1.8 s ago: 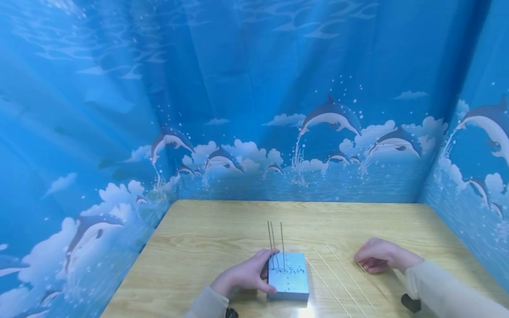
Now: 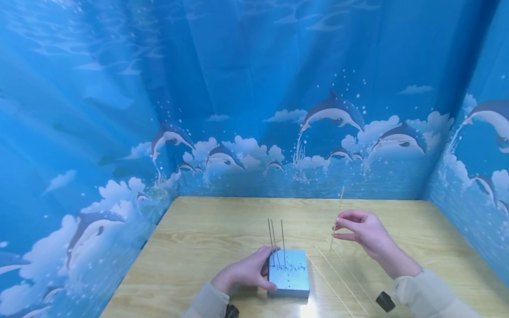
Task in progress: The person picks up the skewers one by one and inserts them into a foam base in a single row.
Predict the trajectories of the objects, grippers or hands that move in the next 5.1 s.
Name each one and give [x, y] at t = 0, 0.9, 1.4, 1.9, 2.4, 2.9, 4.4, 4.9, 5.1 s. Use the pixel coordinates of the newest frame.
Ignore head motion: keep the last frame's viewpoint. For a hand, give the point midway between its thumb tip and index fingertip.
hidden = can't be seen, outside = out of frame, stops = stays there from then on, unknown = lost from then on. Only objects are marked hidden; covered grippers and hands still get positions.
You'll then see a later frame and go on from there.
thin wooden skewer: [336, 220] [298, 236] [292, 242] [290, 246] stops
right hand: [336, 221] [297, 238] [292, 241] [289, 246] [288, 247] [289, 247] [328, 226] [346, 230] [350, 235]

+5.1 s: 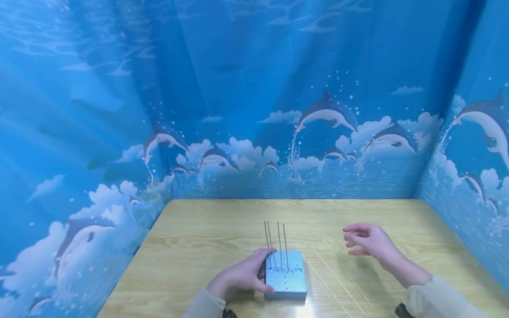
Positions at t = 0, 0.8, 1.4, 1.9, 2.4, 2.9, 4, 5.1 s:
thin wooden skewer: [348, 275] [348, 275] [348, 275] [348, 275] [348, 274] [346, 270] [342, 240] [311, 232]
right hand: [345, 235] [345, 261] [341, 263] [342, 266] [343, 266] [344, 266] [339, 235] [311, 231]

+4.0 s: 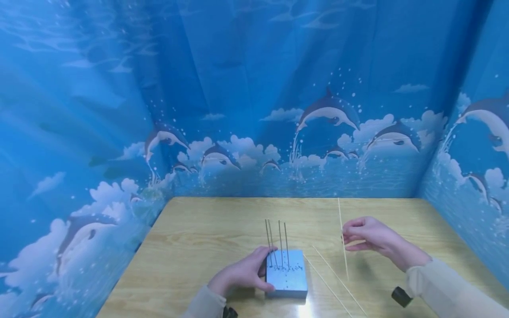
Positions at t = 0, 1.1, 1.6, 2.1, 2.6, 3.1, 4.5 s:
thin wooden skewer: [344, 239] [313, 231] [300, 236] [296, 241] [296, 242] [293, 244] [291, 246]
right hand: [341, 234] [313, 230] [299, 237] [296, 242] [294, 242] [292, 246] [292, 251]

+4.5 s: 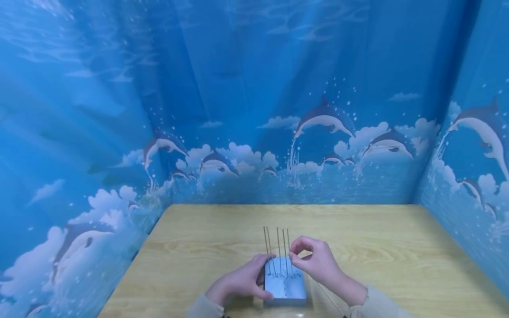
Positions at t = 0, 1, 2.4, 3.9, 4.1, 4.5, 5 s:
right hand: [290, 257] [291, 256] [336, 263] [333, 277] stops

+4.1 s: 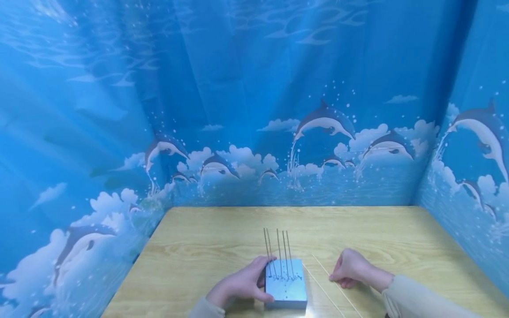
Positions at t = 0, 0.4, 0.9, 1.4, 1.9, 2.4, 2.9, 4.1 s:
thin wooden skewer: [336, 284] [339, 284] [338, 283] [341, 280] [337, 257] [329, 233] [321, 235] [300, 249]
right hand: [334, 280] [336, 279] [337, 277] [340, 272] [336, 252] [328, 240] [320, 238] [299, 253]

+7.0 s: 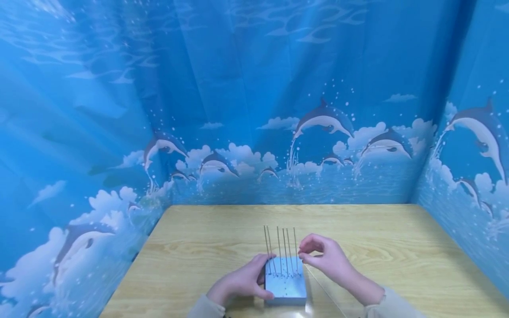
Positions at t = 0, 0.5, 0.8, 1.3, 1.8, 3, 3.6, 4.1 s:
thin wooden skewer: [325, 292] [325, 292] [325, 292] [325, 292] [325, 292] [329, 290] [330, 285] [338, 271]
right hand: [299, 254] [313, 246] [319, 249] [325, 269] [322, 276] [322, 281] [325, 276] [330, 259]

